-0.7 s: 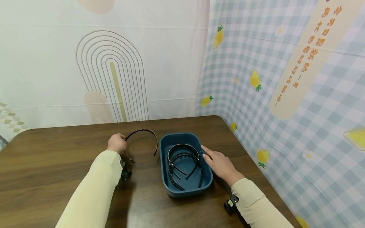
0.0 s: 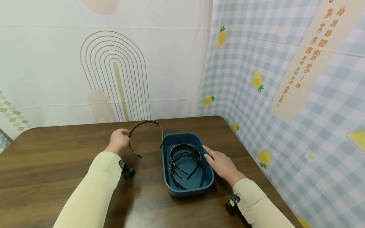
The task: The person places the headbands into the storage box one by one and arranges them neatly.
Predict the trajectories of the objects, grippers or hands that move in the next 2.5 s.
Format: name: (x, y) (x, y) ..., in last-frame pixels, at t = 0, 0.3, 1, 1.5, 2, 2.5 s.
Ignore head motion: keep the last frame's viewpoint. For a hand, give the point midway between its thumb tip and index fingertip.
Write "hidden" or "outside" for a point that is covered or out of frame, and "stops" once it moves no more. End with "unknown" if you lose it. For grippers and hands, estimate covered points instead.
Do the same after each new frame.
black and gold headband: (146, 122) (151, 120) (165, 121) (176, 124) (181, 128) hidden
left hand: (130, 136) (134, 134) (146, 134) (157, 137) (163, 141) unknown

